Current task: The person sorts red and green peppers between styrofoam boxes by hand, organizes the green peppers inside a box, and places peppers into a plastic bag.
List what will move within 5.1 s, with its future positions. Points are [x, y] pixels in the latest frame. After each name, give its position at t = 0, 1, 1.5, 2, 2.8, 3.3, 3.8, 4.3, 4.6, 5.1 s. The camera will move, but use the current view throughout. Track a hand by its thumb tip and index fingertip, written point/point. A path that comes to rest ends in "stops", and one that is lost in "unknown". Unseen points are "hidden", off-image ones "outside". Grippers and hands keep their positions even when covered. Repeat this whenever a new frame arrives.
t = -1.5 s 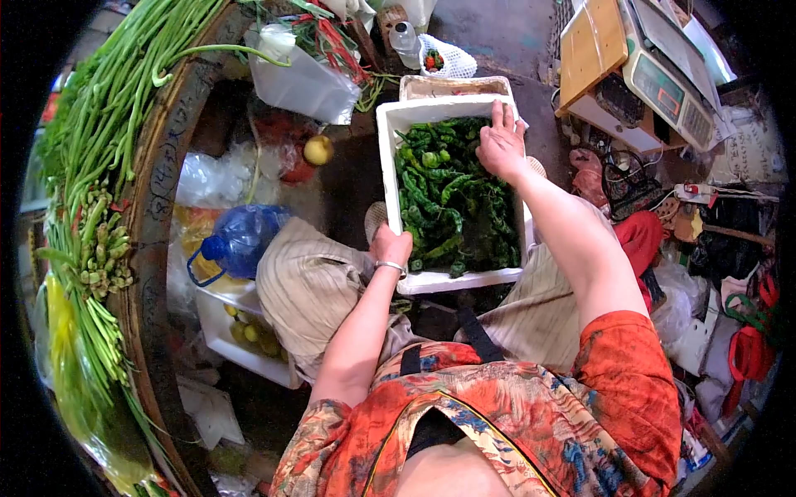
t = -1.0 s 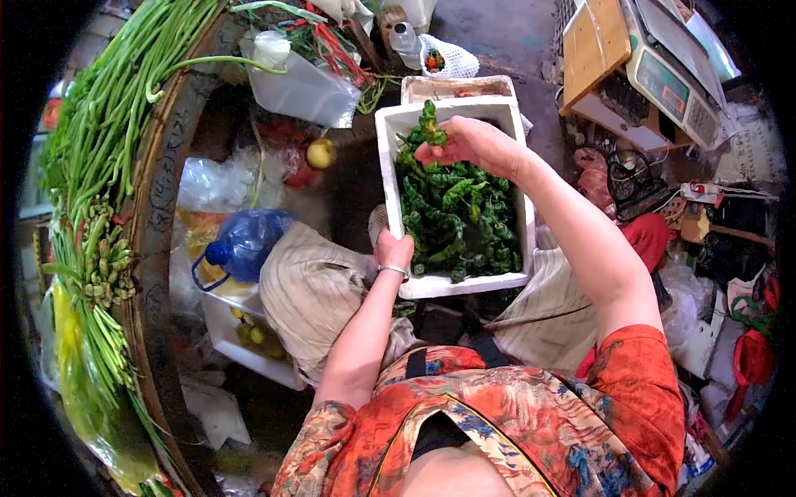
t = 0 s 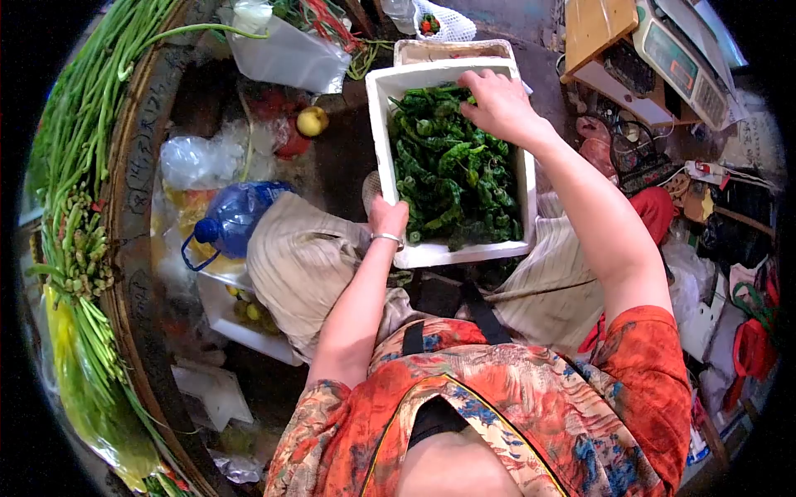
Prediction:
wrinkled green pepper: hidden hidden hidden hidden [440, 158] [441, 156] [441, 173] [438, 148] [434, 141] [443, 161]
right hand: [463, 104]/[468, 83] [463, 142]/[465, 134] [454, 130]/[456, 123] [463, 157]/[464, 155] [428, 127]/[436, 136] [425, 126]/[441, 135] [434, 141]/[437, 147] [427, 136]/[426, 132] [430, 144]/[424, 140] [427, 152]/[432, 145]

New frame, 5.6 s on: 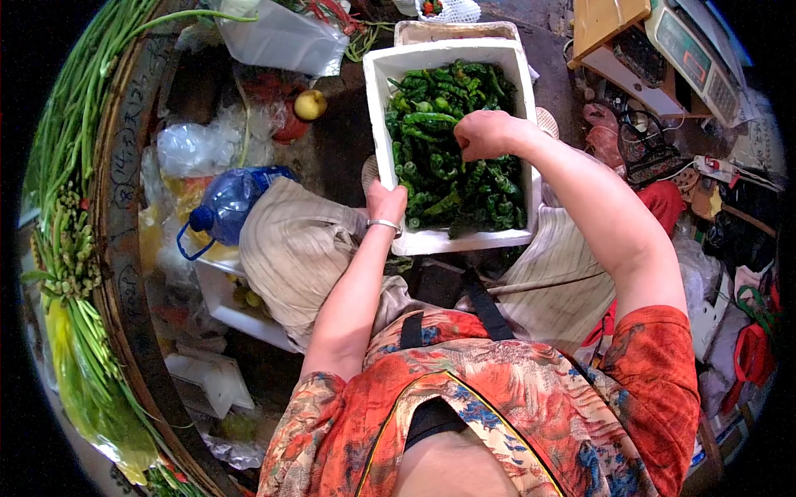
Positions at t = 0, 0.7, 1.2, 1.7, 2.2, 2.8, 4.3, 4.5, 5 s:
thin dark green pepper: hidden hidden hidden [477, 137] [472, 138] [450, 148] hidden hidden hidden
right hand: [470, 159]/[468, 146] [474, 152]/[472, 153] [484, 152]/[478, 152] [462, 109]/[461, 103] [464, 100]/[454, 98] [480, 134]/[470, 125] [437, 176]/[423, 170] [434, 155]/[420, 143] [425, 166]/[406, 139]

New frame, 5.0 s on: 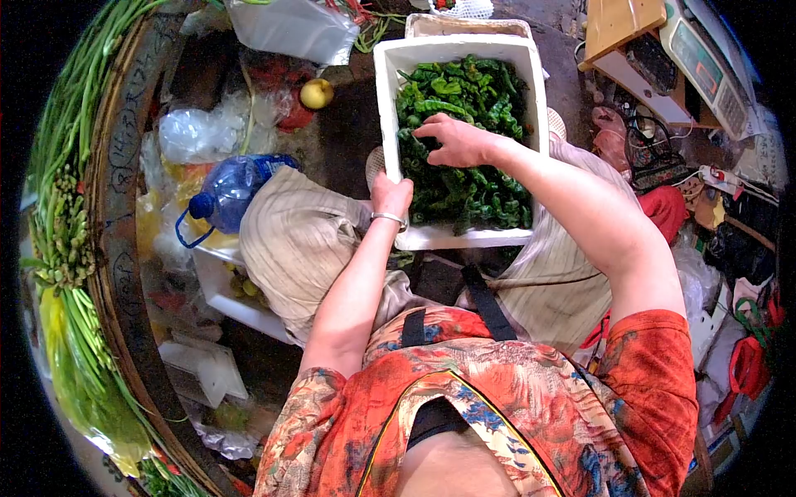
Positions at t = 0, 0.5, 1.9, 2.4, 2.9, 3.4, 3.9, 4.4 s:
small bright green pepper: hidden hidden [412, 156] [413, 158] [416, 162] [420, 127] hidden hidden
right hand: [433, 160]/[415, 132] [430, 155]/[416, 126] [417, 140]/[409, 142] [412, 140]/[400, 141] [403, 132]/[400, 143] [410, 107]/[415, 116] [428, 75]/[430, 85] [424, 97]/[435, 95]

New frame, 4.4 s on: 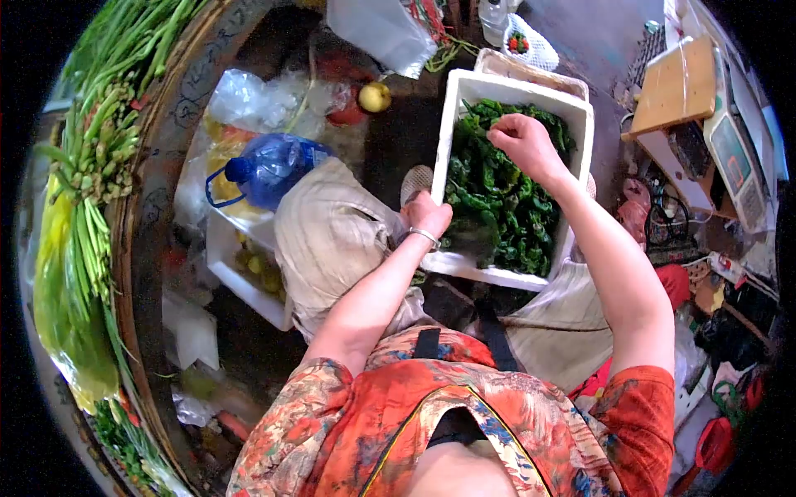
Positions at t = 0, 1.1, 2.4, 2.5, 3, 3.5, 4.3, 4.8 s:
clear plastic bag with red peppers: [332, 89] [332, 89] [332, 91] [331, 83] [347, 68] [377, 79] [519, 116] [519, 120]
left hand: [441, 206]/[432, 201] [462, 181]/[434, 128] [321, 100]/[318, 100] [317, 90]/[316, 88] [292, 40]/[292, 38] [323, 34]/[330, 29] outside [526, 145]/[550, 98]
right hand: [489, 133]/[498, 134] [566, 144]/[592, 103] [563, 145]/[587, 98] [565, 146]/[588, 99] [566, 146]/[591, 103] [570, 145]/[590, 105] [554, 165]/[544, 148] [555, 145]/[554, 134]

